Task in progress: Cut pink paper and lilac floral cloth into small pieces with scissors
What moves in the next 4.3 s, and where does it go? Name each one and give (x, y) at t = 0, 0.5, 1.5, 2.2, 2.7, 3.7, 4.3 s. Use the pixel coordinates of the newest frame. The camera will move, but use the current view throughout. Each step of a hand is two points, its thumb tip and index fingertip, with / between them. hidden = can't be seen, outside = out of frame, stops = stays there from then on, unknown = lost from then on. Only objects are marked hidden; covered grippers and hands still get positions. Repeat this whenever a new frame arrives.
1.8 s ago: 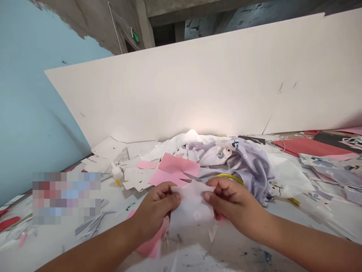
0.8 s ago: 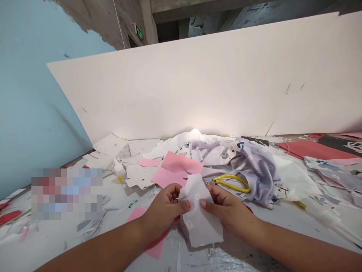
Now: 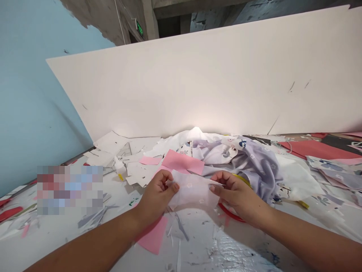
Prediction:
small lilac floral cloth piece: (194, 192) (195, 189) (196, 187) (196, 182) (195, 182) (195, 185) (198, 187)
left hand: (178, 183)/(171, 182) (181, 188)/(174, 174) (178, 189)/(175, 184) (176, 198)/(175, 183) (178, 181)/(175, 186) (182, 183)/(175, 186) (186, 185)/(179, 189)
right hand: (209, 185)/(213, 183) (212, 189)/(214, 178) (219, 186)/(218, 182) (216, 192)/(216, 180) (212, 178)/(216, 183) (210, 179)/(212, 182) (207, 182)/(206, 182)

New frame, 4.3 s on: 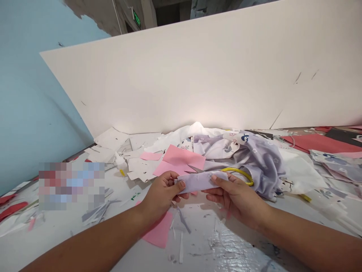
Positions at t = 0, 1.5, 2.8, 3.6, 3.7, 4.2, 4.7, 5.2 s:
small lilac floral cloth piece: (199, 181) (197, 181) (197, 196) (203, 202) (202, 201) (205, 203) (203, 204) (204, 198)
left hand: (187, 180)/(180, 183) (184, 185)/(182, 187) (193, 191)/(194, 192) (193, 187)/(193, 189) (193, 187)/(194, 189) (192, 189)/(196, 193) (197, 192)/(193, 190) (198, 191)/(195, 187)
right hand: (209, 177)/(207, 177) (217, 174)/(218, 173) (199, 187)/(199, 198) (203, 187)/(204, 184) (203, 189)/(203, 184) (205, 184)/(203, 181) (199, 190)/(202, 183) (201, 183)/(205, 179)

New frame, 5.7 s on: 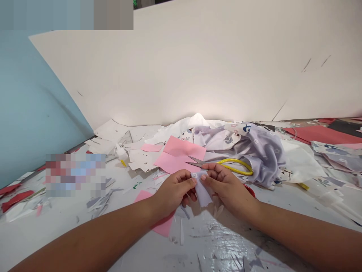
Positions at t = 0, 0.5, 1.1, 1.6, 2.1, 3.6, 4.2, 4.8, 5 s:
small lilac floral cloth piece: (202, 188) (202, 192) (198, 182) (201, 183) (199, 184) (195, 179) (180, 163) stops
scissors with red and yellow handles: (219, 165) (219, 165) (219, 165) (219, 165) (219, 165) (219, 165) (222, 168) (226, 156) (223, 163)
left hand: (197, 178)/(194, 185) (196, 179)/(193, 191) (195, 179)/(195, 183) (195, 178)/(196, 179) (189, 179)/(192, 180) (196, 178)/(192, 182) (181, 164)/(178, 168) stops
right hand: (201, 173)/(202, 167) (200, 172)/(203, 177) (198, 182)/(200, 181) (204, 178)/(202, 174) (205, 183)/(203, 183) (205, 168)/(206, 165) (234, 182)/(232, 175) (227, 169)/(230, 165) (228, 187)/(225, 169)

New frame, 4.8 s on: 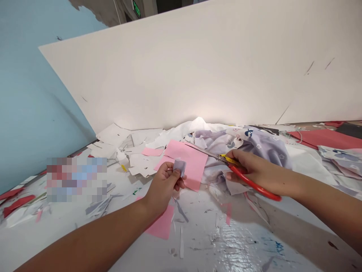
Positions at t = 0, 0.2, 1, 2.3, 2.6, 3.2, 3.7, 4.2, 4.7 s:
small lilac floral cloth piece: (179, 168) (181, 171) (184, 175) stops
scissors with red and yellow handles: (228, 162) (225, 170) (221, 178) (221, 182) stops
left hand: (180, 168)/(178, 171) (182, 170)/(180, 173) (184, 173)/(182, 176) (185, 175)/(185, 176) stops
right hand: (229, 176)/(232, 172) (230, 195)/(227, 176) (218, 205)/(225, 188) (220, 204)/(229, 196) (220, 203)/(230, 196) (219, 204)/(229, 196) (218, 206)/(229, 198) (219, 199)/(229, 199) (216, 197)/(230, 199)

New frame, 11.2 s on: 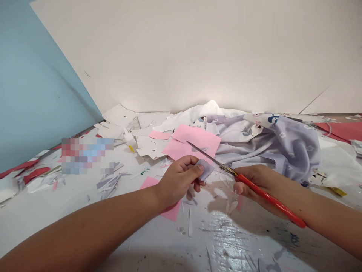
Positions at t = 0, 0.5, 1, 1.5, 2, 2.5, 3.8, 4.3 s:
small lilac floral cloth piece: (204, 169) (204, 167) (215, 179) (217, 181) (223, 194) (219, 185) (217, 163) (191, 183)
scissors with red and yellow handles: (238, 176) (234, 160) stops
left hand: (204, 164)/(202, 170) (203, 164)/(204, 167) (214, 172)/(217, 178) (220, 185)/(220, 181) (214, 181)/(211, 182) (218, 178)/(205, 172) (204, 170)/(201, 161) (166, 172)/(165, 172)
right hand: (225, 189)/(243, 199) (233, 168)/(248, 176) (220, 180)/(209, 170) (223, 165)/(221, 177) (217, 172)/(223, 186) (217, 170)/(223, 180) (236, 149)/(238, 150) (212, 184)/(219, 182)

